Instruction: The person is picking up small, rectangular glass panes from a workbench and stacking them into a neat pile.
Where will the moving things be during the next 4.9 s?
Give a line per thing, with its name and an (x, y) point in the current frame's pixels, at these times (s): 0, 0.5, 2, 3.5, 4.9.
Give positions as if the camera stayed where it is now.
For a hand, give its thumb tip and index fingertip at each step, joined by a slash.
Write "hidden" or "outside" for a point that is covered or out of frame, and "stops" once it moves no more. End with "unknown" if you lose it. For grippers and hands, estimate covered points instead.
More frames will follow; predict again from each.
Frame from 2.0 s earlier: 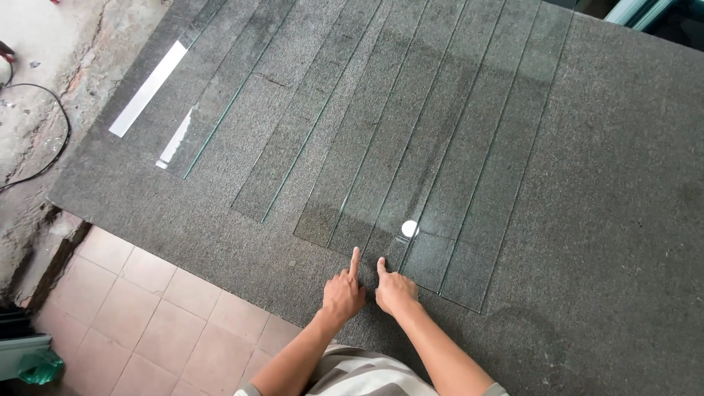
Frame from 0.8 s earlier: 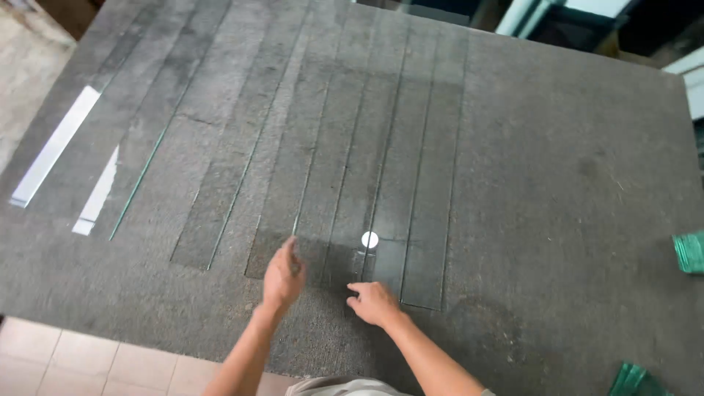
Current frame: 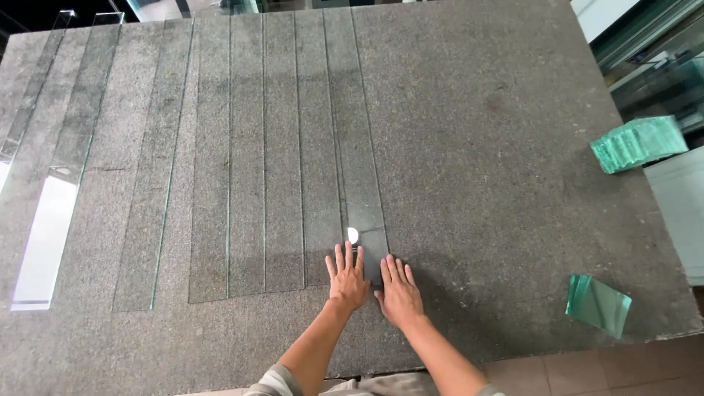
long clear glass strip: (355, 132) (364, 129) (482, 200) (482, 200) (520, 205)
long clear glass strip: (317, 134) (317, 134) (317, 134) (389, 181) (458, 194)
left hand: (369, 283)/(360, 249) (369, 254)/(350, 241) (412, 294)/(396, 267) (390, 330)/(380, 318) (491, 330)/(505, 298)
right hand: (377, 295)/(383, 263) (387, 259)/(400, 251) (512, 344)/(516, 332) (419, 309)/(421, 324) (500, 361)/(499, 361)

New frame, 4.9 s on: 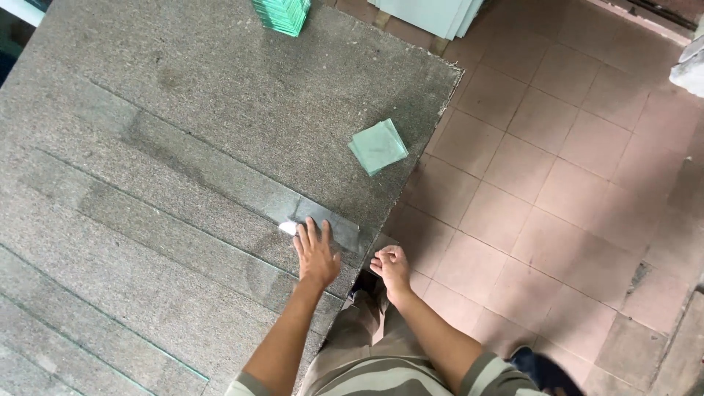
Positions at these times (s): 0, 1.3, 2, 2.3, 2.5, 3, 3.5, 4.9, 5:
long clear glass strip: (222, 178) (218, 167) (254, 189) (256, 196) (249, 192) (255, 202) (271, 213) (295, 219) (296, 223)
small stack of glass squares: hidden (393, 252) (403, 257) (395, 252) (401, 251) (395, 249) (400, 269) (389, 263) (388, 262)
left hand: (337, 256)/(325, 222) (311, 257)/(331, 216) (291, 214)/(264, 186) (288, 217)/(258, 188) (289, 219)/(260, 190) (307, 230)/(281, 201) (324, 247)/(319, 229) (257, 207)/(222, 181) (257, 208)/(222, 181)
right hand: (382, 250)/(383, 249) (387, 255)/(389, 255) (398, 262)/(400, 257) (395, 258)/(395, 255) (407, 255)/(406, 253) (385, 254)/(389, 250) (411, 268)/(415, 261) (387, 261)/(391, 252) (386, 261)/(389, 253)

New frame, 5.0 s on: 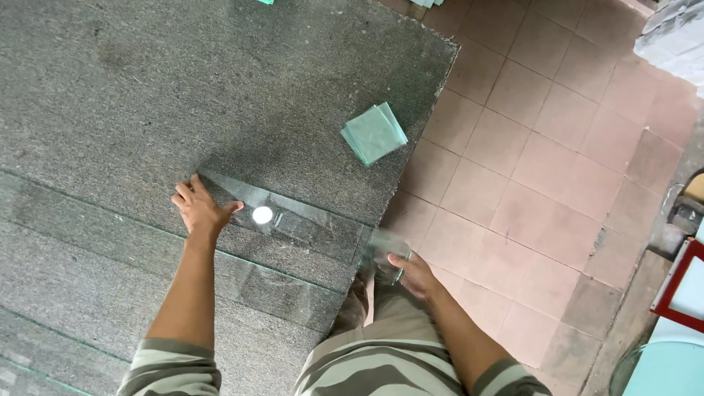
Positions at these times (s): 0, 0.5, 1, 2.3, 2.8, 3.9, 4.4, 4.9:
long clear glass strip: (286, 221) (303, 226) (312, 229) (341, 234) hidden hidden hidden hidden
small stack of glass squares: (387, 255) (396, 261) (395, 257) (384, 252) (349, 243) (322, 240) (329, 245) (338, 240)
left hand: (240, 207)/(196, 179) (273, 219)/(231, 192) (295, 226)/(255, 197) (333, 242)/(318, 219) (336, 263)/(323, 259) (322, 248)/(311, 242) (338, 278)/(311, 230) (356, 270)/(312, 224)
right hand: (386, 256)/(387, 246) (402, 264)/(404, 251) (403, 259)/(402, 248) (387, 254)/(391, 243) (344, 243)/(346, 221) (324, 254)/(322, 228) (331, 262)/(334, 231) (336, 259)/(349, 246)

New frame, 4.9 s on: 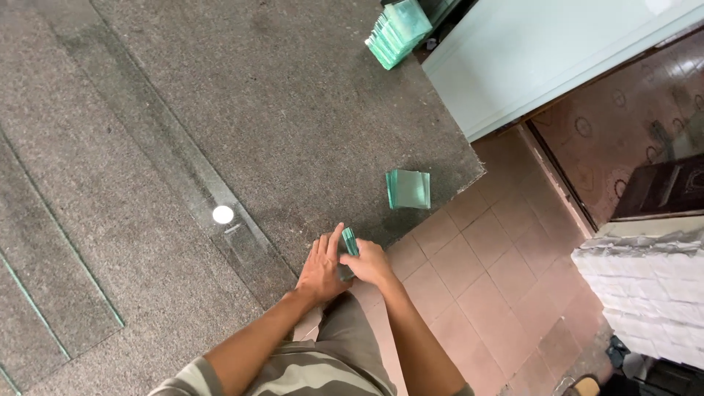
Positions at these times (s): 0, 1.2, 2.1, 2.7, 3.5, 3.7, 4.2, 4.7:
long clear glass strip: (176, 152) (176, 152) (201, 166) (238, 154) (234, 147) (229, 143) (239, 156) (242, 156)
small stack of glass squares: (349, 249) (405, 188) (414, 188) stops
left hand: (349, 281)/(340, 223) (224, 284)/(233, 273) (258, 252)/(250, 257) (302, 248)/(281, 255) (278, 214)/(260, 170) (280, 216)/(264, 174) (294, 240)/(284, 198) (307, 259)/(300, 220)
right hand: (342, 261)/(352, 259) (409, 211)/(411, 163) (295, 280)/(306, 253) (336, 282)/(350, 261) (346, 291)/(347, 289) (352, 293)/(352, 293) (347, 292)/(347, 293) (358, 298)/(354, 297)

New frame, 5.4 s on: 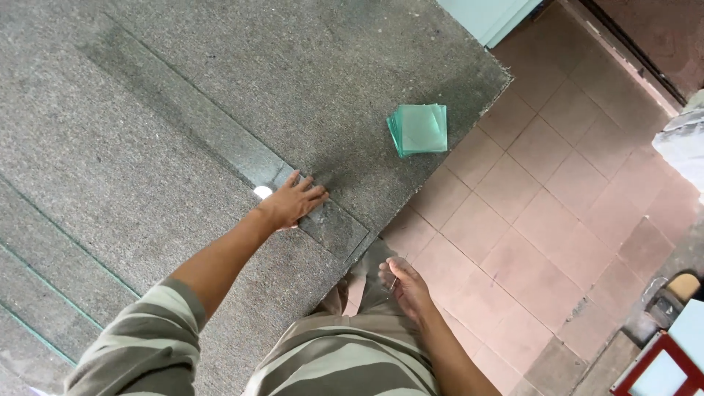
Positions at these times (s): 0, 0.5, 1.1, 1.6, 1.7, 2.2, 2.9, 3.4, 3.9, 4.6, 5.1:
long clear glass strip: (229, 145) (250, 160) (251, 161) (258, 165) (258, 169) (274, 177) (285, 187) (289, 190) (303, 199) (318, 206) (333, 213)
left hand: (290, 226)/(322, 198) (325, 248)/(354, 220) (259, 168)/(228, 132) (277, 195)/(250, 152) (284, 199)/(257, 157) (308, 221)/(282, 181) (228, 152)/(189, 118) (242, 165)/(209, 134) (269, 181)/(236, 148) (303, 198)/(273, 163) (329, 219)/(297, 189)

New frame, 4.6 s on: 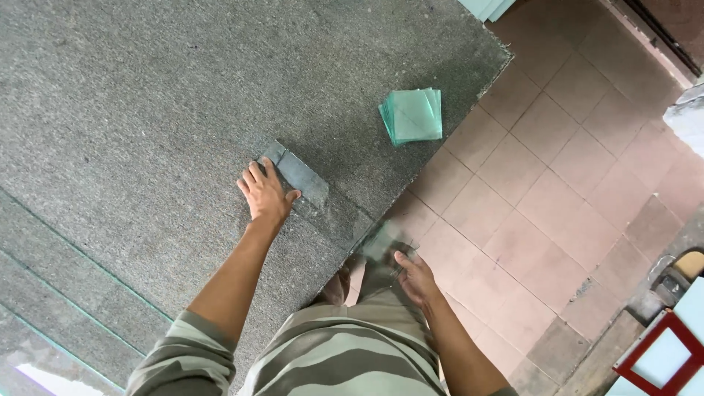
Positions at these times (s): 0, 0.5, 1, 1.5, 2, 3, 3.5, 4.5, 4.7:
long clear glass strip: (312, 201) (328, 207) (334, 215) (333, 215) hidden hidden hidden hidden hidden
small stack of glass squares: (388, 247) (385, 252) (385, 258) (380, 245) (358, 224) (330, 226) (309, 228) (321, 256) (326, 248)
left hand: (296, 194)/(264, 160) (323, 214)/(290, 185) (345, 238)/(321, 208) (333, 237)/(325, 209) (330, 244)/(317, 233) (337, 241)/(329, 221) (303, 261)/(283, 211) (343, 275)/(298, 221) (333, 242)/(298, 211)
right hand: (396, 253)/(397, 246) (389, 253)/(391, 246) (391, 259)/(394, 249) (388, 248)/(389, 242) (360, 217)/(379, 203) (328, 241)/(333, 214) (316, 240)/(321, 208) (308, 250)/(340, 191) (330, 227)/(323, 141)

